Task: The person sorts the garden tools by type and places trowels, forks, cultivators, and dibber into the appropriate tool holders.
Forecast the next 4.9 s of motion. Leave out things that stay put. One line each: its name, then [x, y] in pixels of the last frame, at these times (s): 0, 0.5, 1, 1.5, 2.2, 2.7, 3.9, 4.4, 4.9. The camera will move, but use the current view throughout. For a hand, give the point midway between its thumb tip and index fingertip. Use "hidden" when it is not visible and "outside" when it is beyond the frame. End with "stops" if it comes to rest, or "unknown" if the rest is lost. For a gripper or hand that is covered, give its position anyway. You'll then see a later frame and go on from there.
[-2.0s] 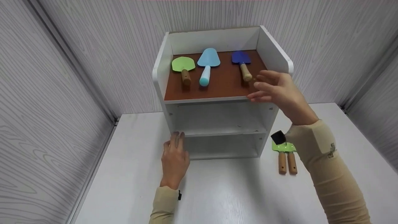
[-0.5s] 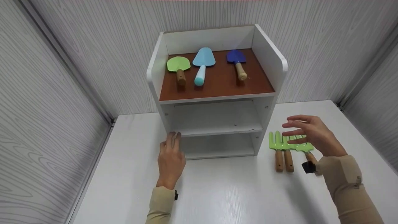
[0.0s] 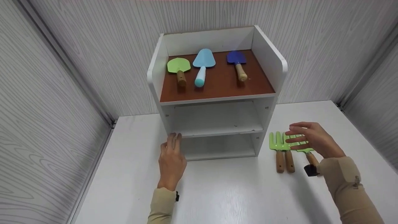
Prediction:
right hand: [286, 124] [285, 130] [285, 135] [282, 142] [280, 148] [278, 150] [275, 153] stops

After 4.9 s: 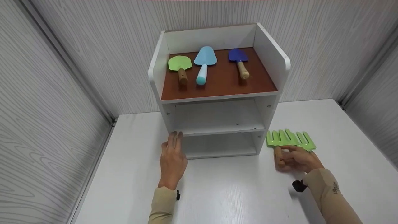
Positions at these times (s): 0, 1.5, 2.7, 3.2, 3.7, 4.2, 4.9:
green garden fork with wooden handle: [277, 147] [281, 145] [285, 145] [283, 146] [280, 147] [277, 148] [271, 149]

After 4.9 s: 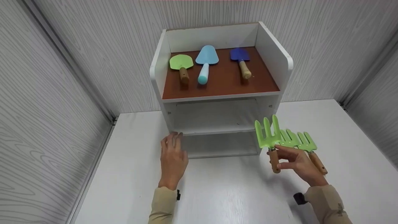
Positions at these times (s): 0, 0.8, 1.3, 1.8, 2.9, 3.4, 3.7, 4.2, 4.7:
green garden fork with wooden handle: [272, 149] [249, 147] [241, 141] [228, 135] [201, 122] [195, 120] [190, 118] [186, 115] [185, 116]
right hand: [271, 152] [252, 151] [244, 147] [230, 141] [202, 126] [194, 123] [186, 127] [184, 126] [190, 124]

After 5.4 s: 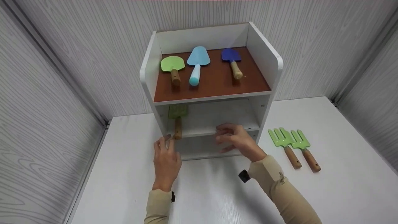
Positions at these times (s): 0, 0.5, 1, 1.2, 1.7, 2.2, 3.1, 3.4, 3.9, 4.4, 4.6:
right hand: [213, 131] [229, 135] [245, 137] [253, 137] [269, 135] [278, 133] [287, 135] [289, 137] [288, 143] [287, 148] [287, 149]

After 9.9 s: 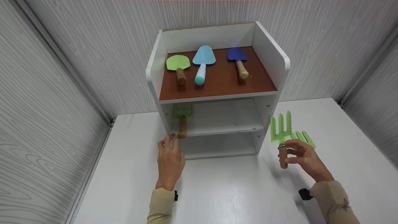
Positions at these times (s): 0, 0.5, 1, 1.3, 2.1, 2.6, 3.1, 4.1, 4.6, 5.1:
green garden fork with wooden handle: [282, 144] [271, 145] [256, 142] [248, 136] [231, 122] [224, 117] [215, 116] [205, 115] stops
right hand: [279, 149] [269, 150] [257, 145] [250, 141] [232, 128] [225, 123] [213, 120] [211, 120] [230, 124] [244, 133]

